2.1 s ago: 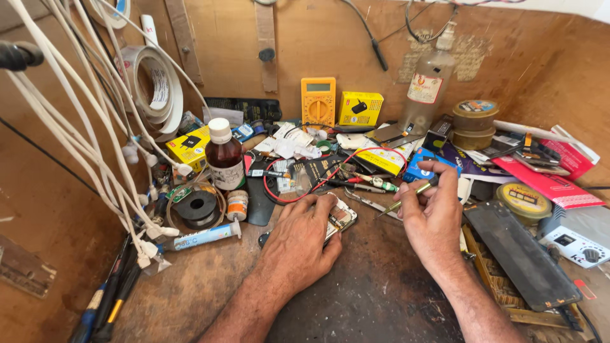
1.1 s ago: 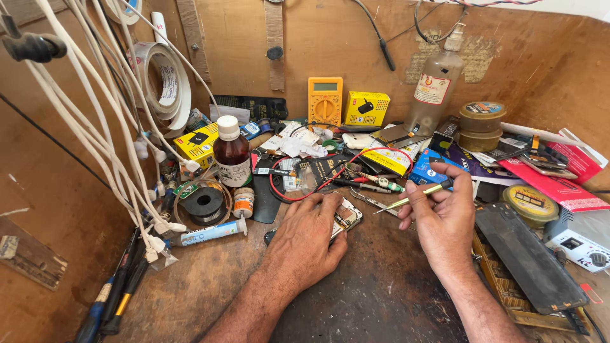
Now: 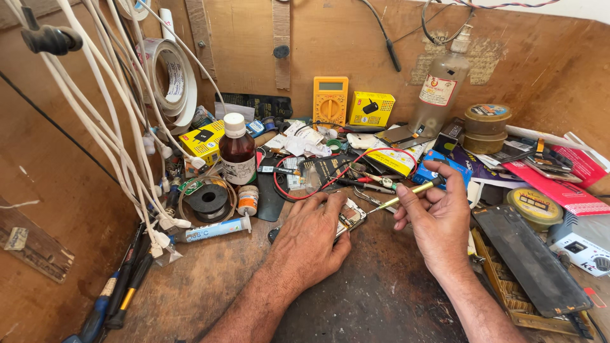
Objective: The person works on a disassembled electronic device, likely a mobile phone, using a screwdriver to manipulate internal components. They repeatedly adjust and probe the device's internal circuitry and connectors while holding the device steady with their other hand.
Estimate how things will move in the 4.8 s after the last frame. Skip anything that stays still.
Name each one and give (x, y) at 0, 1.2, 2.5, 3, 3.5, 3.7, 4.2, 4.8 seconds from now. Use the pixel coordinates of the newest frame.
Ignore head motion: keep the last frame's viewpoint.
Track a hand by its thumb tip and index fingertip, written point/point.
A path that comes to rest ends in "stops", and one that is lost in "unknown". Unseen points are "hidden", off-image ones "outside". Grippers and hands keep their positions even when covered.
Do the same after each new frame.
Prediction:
gold precision screwdriver: (409, 193) (402, 195) (399, 196) (397, 198) (385, 195) (376, 192) (377, 186) (378, 186)
opened smartphone with exposed battery: (342, 222) (342, 222) (329, 216) stops
left hand: (345, 235)/(344, 194) (345, 237)/(343, 194) (348, 237)/(355, 210) stops
right hand: (401, 189)/(425, 165) (395, 191)/(416, 167) (393, 192)/(415, 167) (390, 193)/(413, 167) (374, 195)/(389, 175) (368, 197)/(376, 173) (368, 193)/(380, 175) (367, 194)/(375, 172)

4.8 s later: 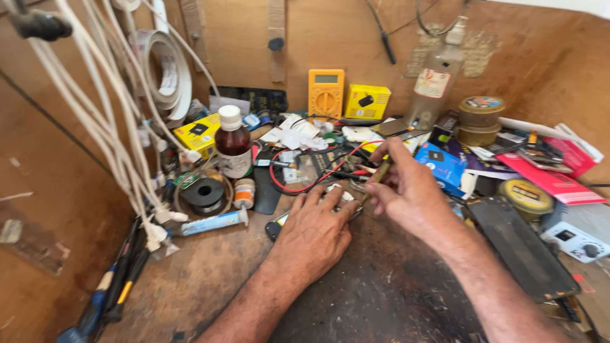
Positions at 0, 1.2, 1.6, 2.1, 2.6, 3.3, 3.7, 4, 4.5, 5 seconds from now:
gold precision screwdriver: (376, 179) (375, 180) (378, 178) (373, 176) (383, 185) (396, 175) (383, 178) (404, 175) (406, 198) (404, 199)
opened smartphone with exposed battery: (327, 210) (331, 211) (332, 215) (328, 214) (337, 214) (342, 207) (340, 204) (338, 206) (339, 211) (338, 212)
left hand: (344, 231)/(353, 201) (344, 234)/(354, 202) (345, 236)/(354, 205) (342, 234)/(354, 202) (343, 233)/(356, 198) (344, 229)/(325, 168) (342, 231)/(327, 171) (343, 232)/(326, 175) stops
right hand: (364, 187)/(372, 165) (359, 187)/(375, 168) (359, 184)/(381, 167) (359, 183)/(373, 166) (366, 189)/(383, 172) (384, 173)/(401, 150) (374, 178)/(387, 169) (393, 170)/(411, 151) (400, 188)/(417, 165) (396, 191)/(411, 170)

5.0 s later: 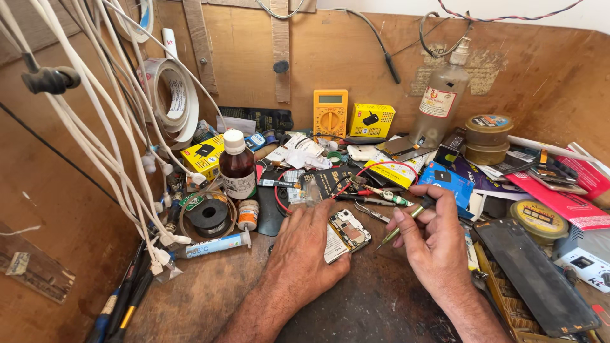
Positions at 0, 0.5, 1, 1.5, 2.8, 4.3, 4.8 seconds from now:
gold precision screwdriver: (406, 222) (419, 216) (417, 214) (428, 212) (398, 190) (388, 198) (392, 197)
opened smartphone with exposed battery: (336, 242) (334, 243) (315, 248) (327, 247) stops
left hand: (344, 257)/(328, 201) (347, 254)/(335, 208) (382, 252)/(373, 232) (381, 233)/(377, 229) (343, 188)/(345, 199) (342, 190)/(347, 206) (347, 194)/(349, 207)
right hand: (398, 214)/(413, 193) (417, 202)/(436, 187) (414, 202)/(433, 185) (428, 199)/(449, 185) (401, 185)/(425, 167) (389, 195)/(410, 174) (392, 194)/(412, 174)

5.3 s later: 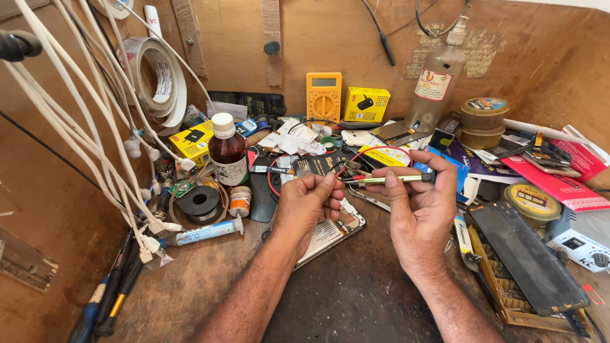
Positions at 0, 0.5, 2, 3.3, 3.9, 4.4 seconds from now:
gold precision screwdriver: (390, 179) (386, 182) (410, 170) (391, 210) (393, 202) (358, 189)
opened smartphone with exposed battery: (320, 233) (320, 233) (320, 233) (330, 217) stops
left hand: (332, 176)/(340, 188) (337, 177)/(341, 190) (389, 223)/(388, 217) (351, 243)/(327, 193) (351, 248)/(328, 197) (352, 248)/(327, 189)
right hand: (391, 174)/(412, 156) (387, 178)/(407, 158) (410, 164)/(433, 151) (379, 217)/(383, 214) (379, 206)/(388, 205) (344, 193)/(343, 186)

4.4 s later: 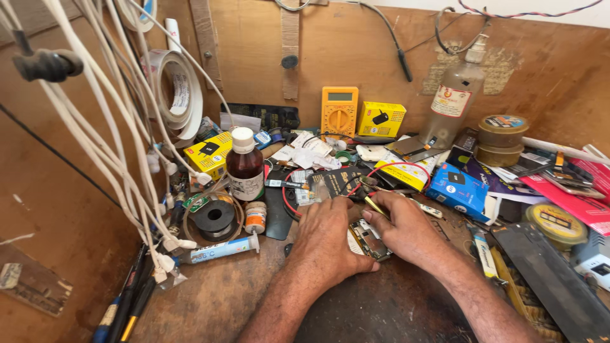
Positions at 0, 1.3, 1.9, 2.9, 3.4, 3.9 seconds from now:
gold precision screwdriver: (377, 209) (380, 205) (381, 206) (395, 205) (397, 215) (398, 213)
opened smartphone with exposed battery: (356, 244) (357, 246) (357, 245) (351, 257) (343, 257) (341, 258)
left hand: (373, 271)/(346, 208) (375, 274)/(350, 211) (375, 272)/(352, 210) (370, 275)/(361, 216) (355, 234)/(353, 218) (355, 224)/(353, 215)
right hand: (364, 213)/(362, 205) (363, 210)/(366, 207) (363, 214)/(368, 211) (377, 207)/(385, 213) (375, 226)/(376, 228) (377, 223)/(378, 225)

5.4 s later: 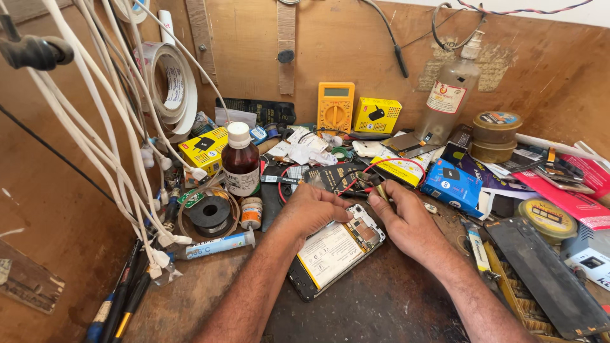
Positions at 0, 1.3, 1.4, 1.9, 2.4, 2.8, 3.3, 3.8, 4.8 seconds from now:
gold precision screwdriver: (384, 196) (377, 202) (376, 201) (365, 203) (376, 197) (371, 200) (378, 199) (375, 200) (383, 193)
right hand: (371, 197)/(375, 202) (366, 205)/(371, 204) (366, 206)/(371, 203) (355, 209)/(361, 207) (363, 200)/(368, 203) (358, 205)/(365, 202) (363, 203)/(363, 205) (360, 205)/(361, 208) (371, 197)/(372, 204)

